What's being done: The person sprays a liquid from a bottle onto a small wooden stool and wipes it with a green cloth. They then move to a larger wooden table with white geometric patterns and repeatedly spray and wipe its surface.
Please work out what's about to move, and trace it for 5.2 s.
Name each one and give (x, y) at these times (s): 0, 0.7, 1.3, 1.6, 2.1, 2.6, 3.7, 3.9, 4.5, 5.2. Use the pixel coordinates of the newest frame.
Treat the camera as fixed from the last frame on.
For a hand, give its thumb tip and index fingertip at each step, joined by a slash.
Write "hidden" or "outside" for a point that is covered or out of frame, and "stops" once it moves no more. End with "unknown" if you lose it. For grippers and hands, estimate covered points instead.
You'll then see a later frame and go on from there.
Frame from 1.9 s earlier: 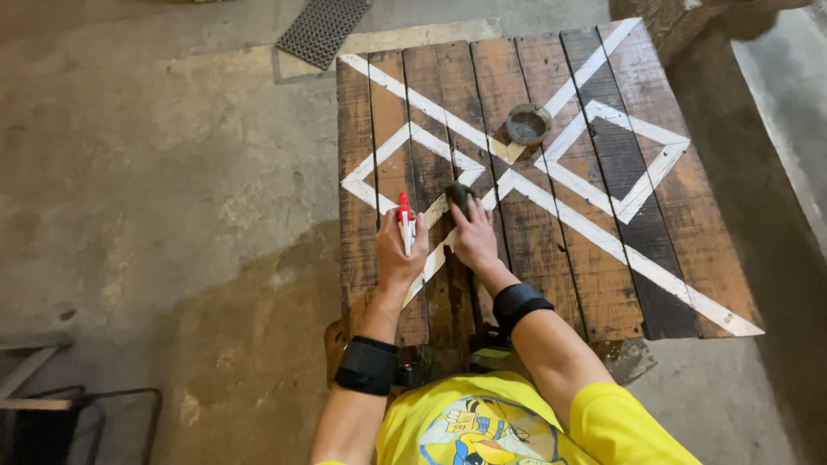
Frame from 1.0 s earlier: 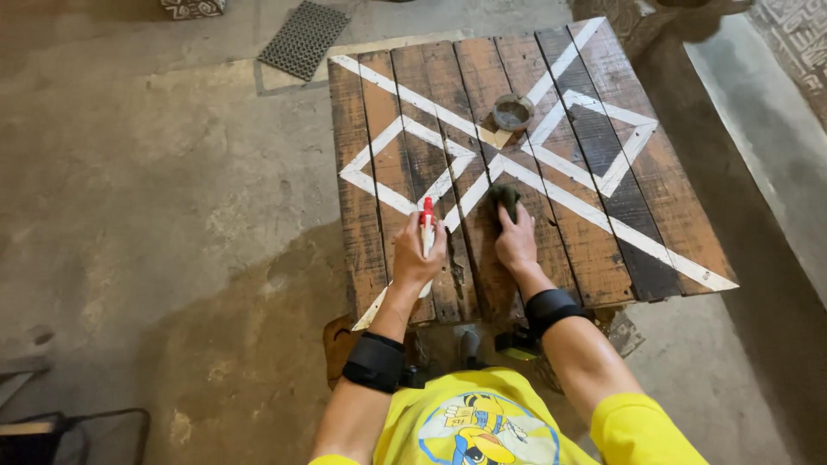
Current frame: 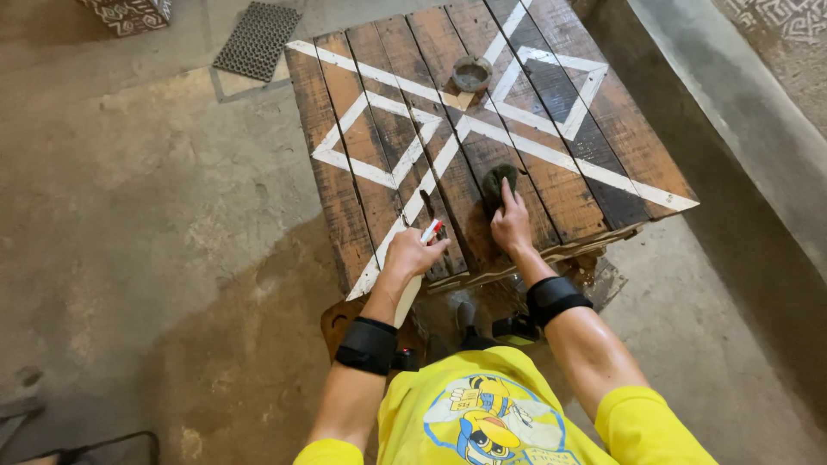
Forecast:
white spray bottle with red nozzle: (419, 261) (403, 222) (413, 222) (425, 217) (436, 195) (433, 191) (419, 202) (418, 203) (416, 205) (409, 214)
dark green cloth: (499, 183) (483, 171) (423, 205) (437, 205) (465, 172) (483, 158) (481, 187) (480, 189) (437, 208) (518, 189)
left hand: (449, 244)/(426, 252) (417, 204)/(412, 205) (425, 210)/(415, 202) (436, 203)/(427, 197) (447, 180)/(434, 172) (440, 176)/(428, 173) (431, 186)/(422, 184) (430, 188)/(422, 184) (428, 192)/(421, 186) (418, 198)/(416, 196)
right hand: (501, 207)/(506, 175) (475, 195)/(485, 160) (422, 230)/(412, 205) (446, 231)/(431, 210) (489, 186)/(467, 162) (470, 181)/(490, 143) (482, 200)/(481, 186) (467, 202)/(479, 167) (430, 233)/(420, 210) (501, 200)/(526, 170)

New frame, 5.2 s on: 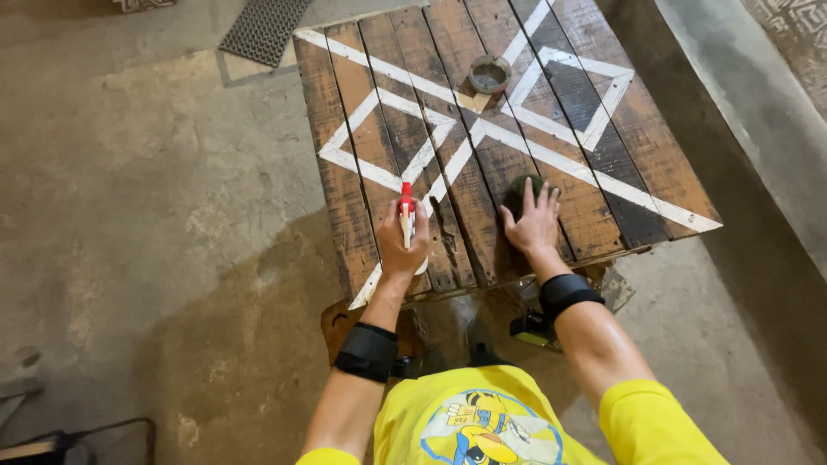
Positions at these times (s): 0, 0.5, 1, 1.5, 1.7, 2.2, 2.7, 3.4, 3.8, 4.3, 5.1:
white spray bottle with red nozzle: (408, 222) (410, 234) (420, 243) (445, 246) (454, 250) (459, 255) (432, 268) (376, 271) (369, 260) (371, 243) (348, 243)
dark green cloth: (523, 196) (450, 213) (450, 246) (523, 211) (493, 220) (498, 225) (498, 238) (417, 255) (429, 225) (419, 187) (409, 194)
left hand: (418, 206)/(417, 204) (420, 217)/(419, 215) (433, 227)/(430, 227) (458, 227)/(456, 225) (463, 230)/(459, 229) (468, 235)/(464, 232) (442, 247)/(440, 245) (386, 253)/(386, 249) (379, 241)/(379, 239) (387, 205)/(377, 214) (376, 213)/(354, 226)
right hand: (505, 207)/(532, 176) (448, 224)/(445, 199) (448, 270)/(435, 252) (517, 216)/(518, 191) (493, 230)/(486, 207) (507, 235)/(496, 217) (493, 251)/(491, 227) (426, 265)/(420, 245) (437, 232)/(440, 213) (426, 194)/(428, 177) (417, 197)/(418, 182)

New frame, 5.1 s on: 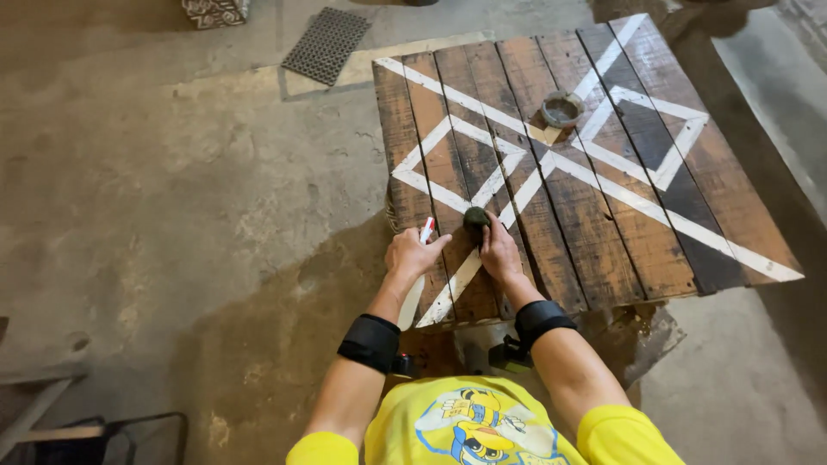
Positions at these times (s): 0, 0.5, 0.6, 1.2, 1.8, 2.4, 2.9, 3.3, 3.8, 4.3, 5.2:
white spray bottle with red nozzle: (417, 265) (418, 242) (416, 241) (420, 227) (416, 225) (408, 231) (396, 196) (397, 196) (391, 199) (393, 205) (404, 200)
dark green cloth: (477, 221) (475, 221) (474, 221) (469, 209) (469, 208) (478, 179) (462, 165) (441, 157) (413, 173) (418, 168) (479, 167)
left hand: (449, 238)/(424, 249) (451, 232)/(422, 232) (452, 227)/(423, 226) (450, 214)/(422, 215) (449, 211)/(421, 213) (439, 212)/(415, 216) (415, 178)/(402, 180) (414, 180)/(403, 180) (406, 182)/(397, 180) (400, 187)/(393, 185) (417, 183)/(410, 181)
right hand: (485, 225)/(487, 210) (485, 229)/(487, 211) (483, 228)/(485, 210) (461, 224)/(478, 192) (467, 225)/(477, 194) (477, 191)/(485, 170) (448, 178)/(461, 150) (430, 170)/(434, 144) (412, 191)/(402, 172) (407, 183)/(414, 152) (464, 182)/(483, 157)

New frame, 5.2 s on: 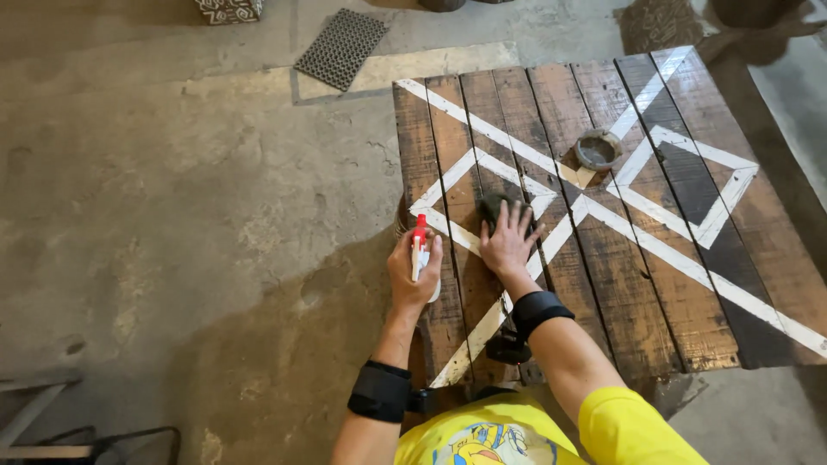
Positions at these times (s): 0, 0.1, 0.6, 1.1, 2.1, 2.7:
white spray bottle with red nozzle: (421, 257) (417, 260) (408, 274) (418, 278) (410, 284) (406, 293)
dark green cloth: (500, 211) (511, 214) (455, 217) (445, 248) (463, 241) (439, 279)
left hand: (437, 240)/(430, 236) (433, 242)/(426, 237) (424, 257)/(417, 250) (433, 263)/(427, 256) (421, 265)/(419, 262) (416, 274)/(414, 270)
right hand: (483, 225)/(505, 199) (491, 223)/(520, 201) (450, 229)/(455, 207) (439, 273)/(437, 247) (457, 256)/(458, 235) (427, 308)/(418, 289)

